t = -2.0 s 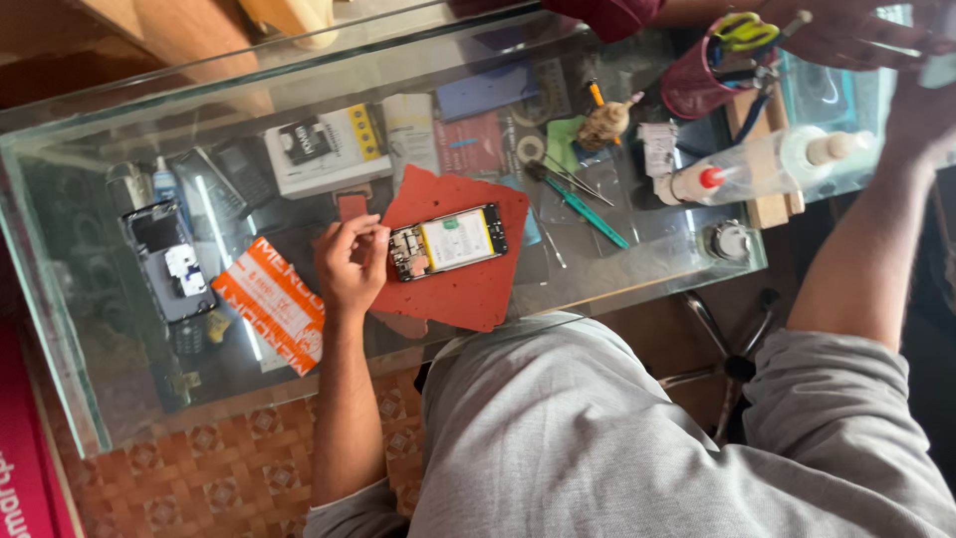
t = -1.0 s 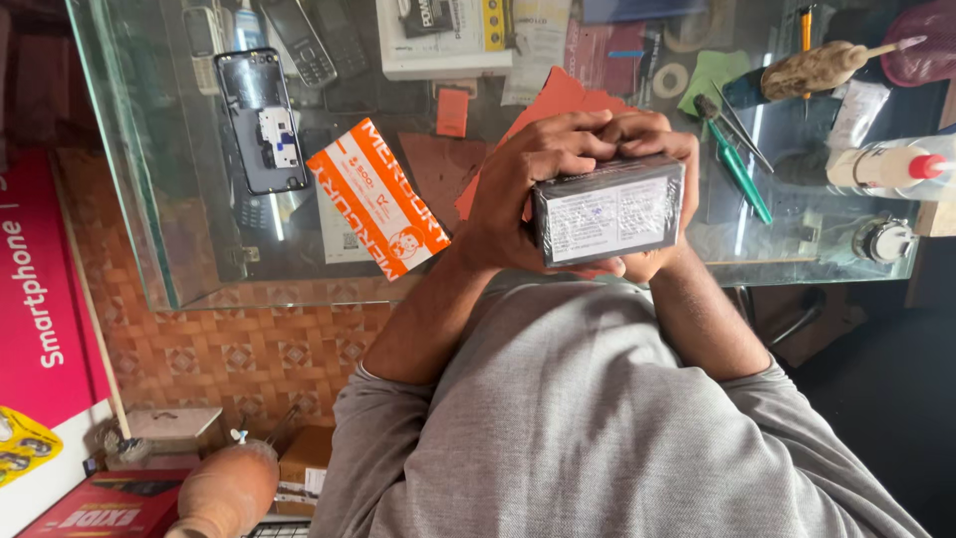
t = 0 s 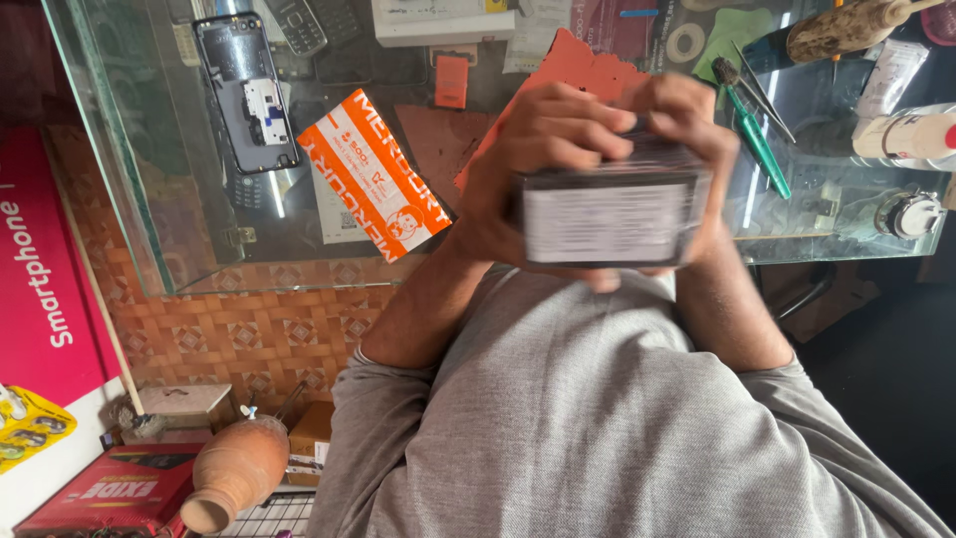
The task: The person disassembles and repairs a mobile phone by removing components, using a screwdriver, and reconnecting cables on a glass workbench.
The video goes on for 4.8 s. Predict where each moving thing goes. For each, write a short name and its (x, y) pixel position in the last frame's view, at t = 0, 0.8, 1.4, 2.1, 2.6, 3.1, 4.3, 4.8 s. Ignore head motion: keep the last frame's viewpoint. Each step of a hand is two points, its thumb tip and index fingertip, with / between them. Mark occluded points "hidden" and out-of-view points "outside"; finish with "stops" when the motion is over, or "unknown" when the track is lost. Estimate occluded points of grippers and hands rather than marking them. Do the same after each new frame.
shrink-wrapped red and black phone box: (612, 206) (631, 106) (632, 94) (627, 173) (611, 171) (612, 170) (617, 177) (615, 169)
left hand: (593, 283)/(583, 164) (498, 149)/(468, 39) (509, 132)/(562, 108) (586, 183)/(545, 97) (580, 175)/(554, 119) (580, 188)/(552, 122) (590, 189)/(559, 125) (590, 176)/(553, 116)
right hand: (612, 233)/(661, 133) (750, 75)/(765, 2) (657, 219)/(751, 104) (647, 253)/(746, 123) (585, 234)/(671, 150) (592, 239)/(673, 150) (583, 239)/(680, 159) (580, 223)/(682, 158)

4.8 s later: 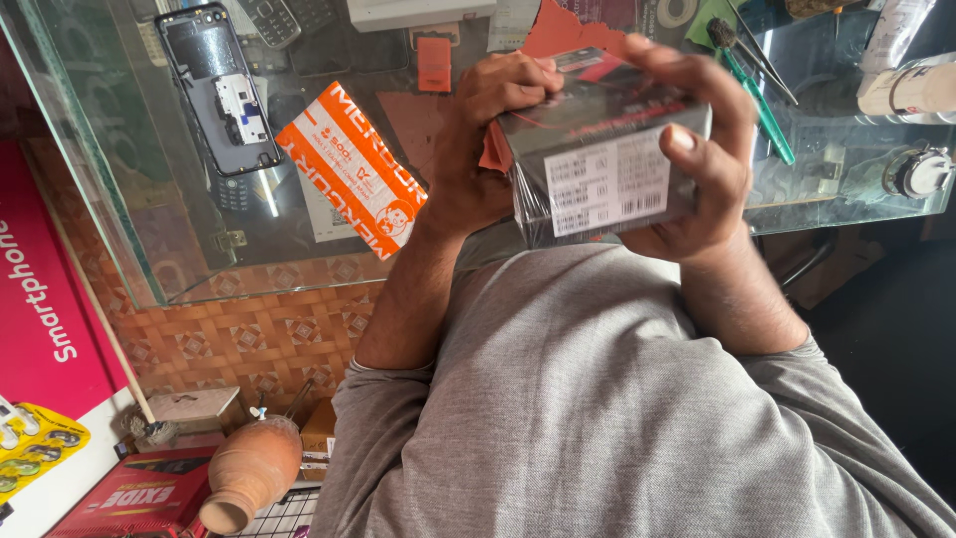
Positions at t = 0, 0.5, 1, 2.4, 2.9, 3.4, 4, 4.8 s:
shrink-wrapped red and black phone box: (600, 146) (553, 117) (551, 96) hidden hidden hidden hidden hidden
small motherboard cover plate with blue tape: (239, 109) (239, 109) (239, 109) (239, 109) (239, 109) (239, 109) (239, 121) (520, 142)
left hand: (577, 157)/(533, 94) (543, 150)/(488, 86) (515, 120)/(493, 68) (506, 138)/(476, 115) (548, 184)/(530, 116) (544, 181)/(521, 116) (267, 132)/(206, 115) (500, 117)/(506, 115)
right hand: (567, 206)/(668, 131) (581, 166)/(627, 141) (590, 142)/(647, 101) unknown

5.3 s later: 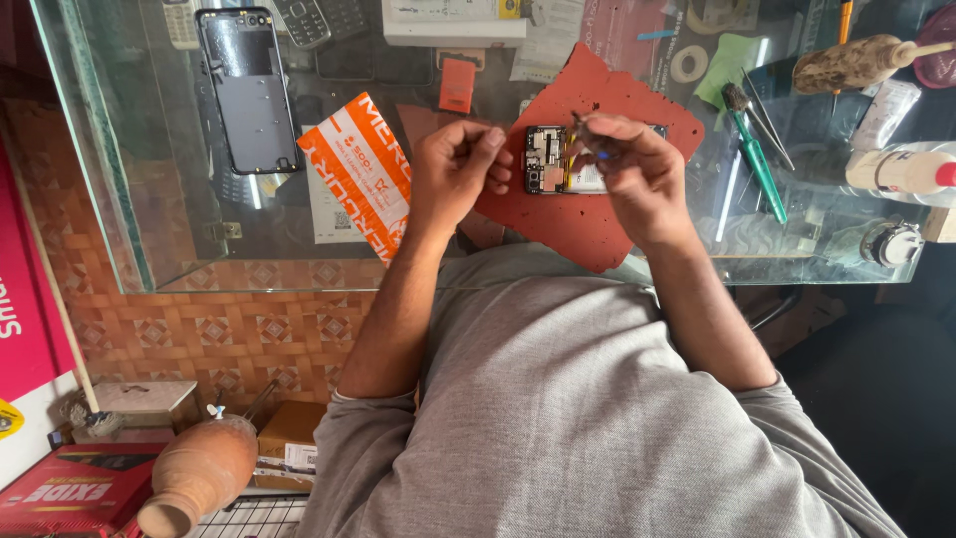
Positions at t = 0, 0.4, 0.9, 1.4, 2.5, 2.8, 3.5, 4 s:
small motherboard cover plate with blue tape: (592, 149) (596, 158) (549, 159) stops
left hand: (495, 132)/(502, 139) (327, 108)/(326, 102) (360, 131)/(354, 102) (530, 175)/(536, 146) (538, 183)/(536, 144) (541, 184)/(536, 141) (541, 187)/(539, 139) (540, 192)/(548, 126)
right hand: (605, 184)/(591, 127) (608, 181)/(603, 126) (548, 200)/(549, 152) (548, 193)/(547, 150) (556, 182)/(556, 125) stops

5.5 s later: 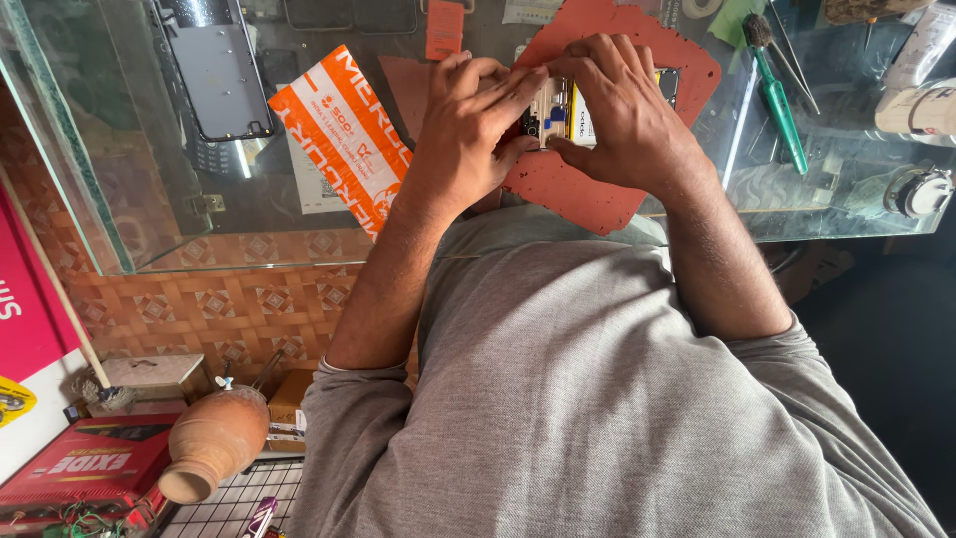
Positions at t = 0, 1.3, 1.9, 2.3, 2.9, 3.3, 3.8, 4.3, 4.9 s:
dark phone back cover: (214, 58) (214, 58) (214, 58) (214, 58) (214, 58) (214, 58) (214, 58) (244, 63) (281, 18)
small motherboard cover plate with blue tape: (548, 114) (539, 120) (537, 120) (526, 106) (548, 97) (547, 100) (560, 127) stops
orange and white Mercury packet: (341, 136) (341, 136) (341, 136) (341, 136) (341, 136) (341, 136) (341, 136) (341, 136) (406, 168)
orange-handled screwdriver: hidden hidden hidden hidden (851, 33) (812, 34) (864, 17) (933, 79) (793, 107)
left hand: (534, 144)/(543, 67) (540, 145)/(529, 118) (546, 156)/(527, 116) (559, 139)/(519, 129) (577, 117)/(543, 85) (556, 117)/(544, 98) (481, 97)/(476, 92) (340, 67)/(332, 63) (340, 72)/(331, 56)
right hand: (553, 145)/(551, 69) (548, 75)/(557, 57) (741, 82)/(744, 70) (893, 121)/(905, 108) (848, 33)/(868, 30) (852, 44)/(862, 33) (856, 44)/(880, 28) (897, 139)/(906, 134) (778, 149)/(786, 146)

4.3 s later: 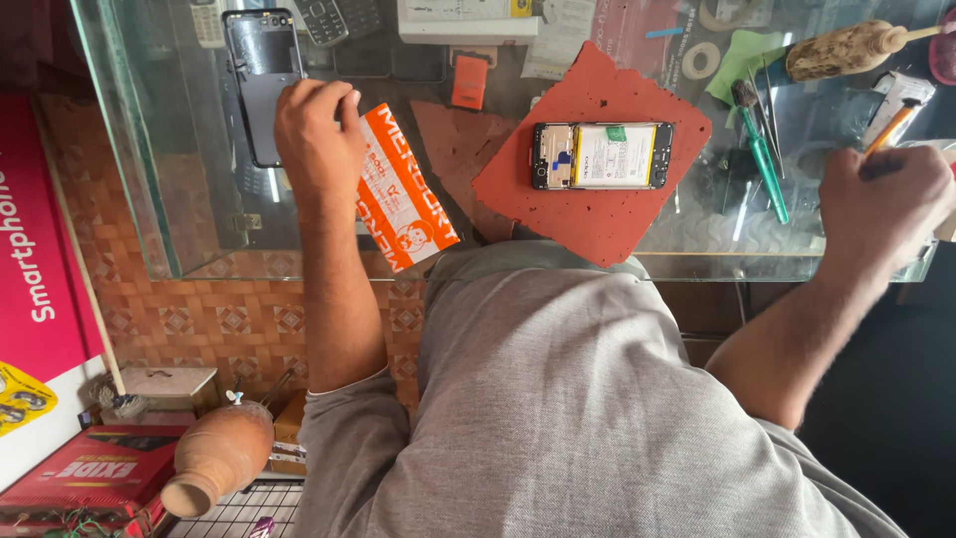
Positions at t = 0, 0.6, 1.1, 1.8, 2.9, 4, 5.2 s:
dark phone back cover: (266, 85) (301, 48) (447, 57) (438, 74) stops
orange and white Mercury packet: (391, 191) (403, 187) (463, 178) (397, 202) (382, 310) (483, 309) (361, 167)
orange-handled screwdriver: (890, 129) (757, 146) (631, 174) (617, 176) (609, 167) (616, 170) (637, 161)
left hand: (351, 92)/(345, 89) (351, 97)/(344, 83) (470, 121)/(462, 91) (384, 203)/(351, 178) (360, 306)/(359, 306) (513, 305)/(488, 241) (403, 276)/(396, 270)
right hand: (861, 181)/(869, 177) (745, 183)/(752, 181) (633, 208)/(643, 199) (615, 205)/(627, 193) (609, 195)/(621, 181) (614, 197)/(627, 185) (629, 189)/(644, 184)

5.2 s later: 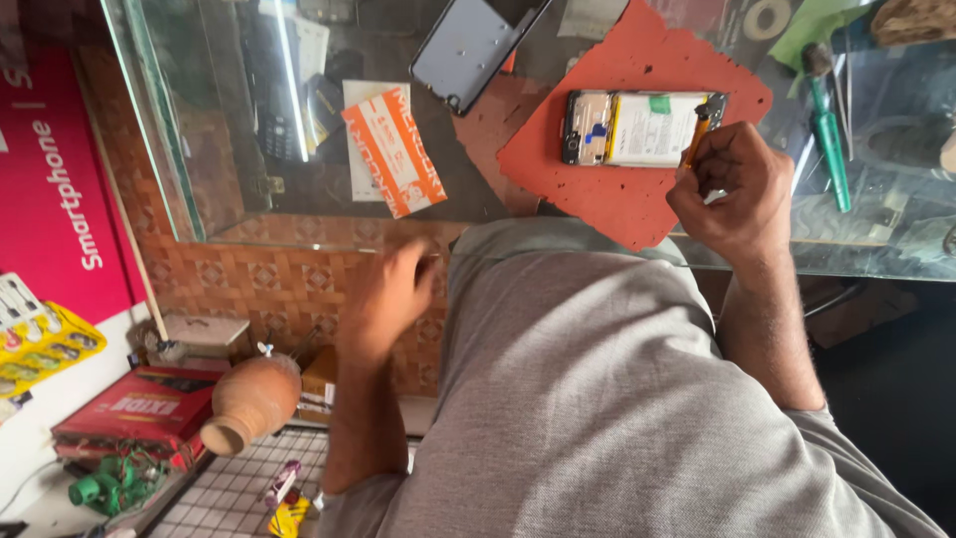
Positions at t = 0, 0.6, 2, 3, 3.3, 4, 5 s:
dark phone back cover: (478, 36) (478, 36) (512, 31) (496, 86) (500, 81) (496, 89) (496, 89)
orange-handled screwdriver: (695, 138) (685, 147) (727, 160) (714, 142) (719, 145) (674, 213) (650, 171)
left hand: (437, 253)/(430, 246) (495, 225)/(491, 215) (516, 82)/outside (478, 138)/(469, 139) (489, 145)/(479, 141) (596, 209)/(565, 182) (602, 172)/(588, 137)
right hand: (684, 169)/(701, 164) (677, 176)/(694, 166) (705, 176)/(724, 153) (696, 161)/(762, 116) (700, 165)/(781, 114) (644, 217)/(729, 208) (637, 175)/(678, 170)

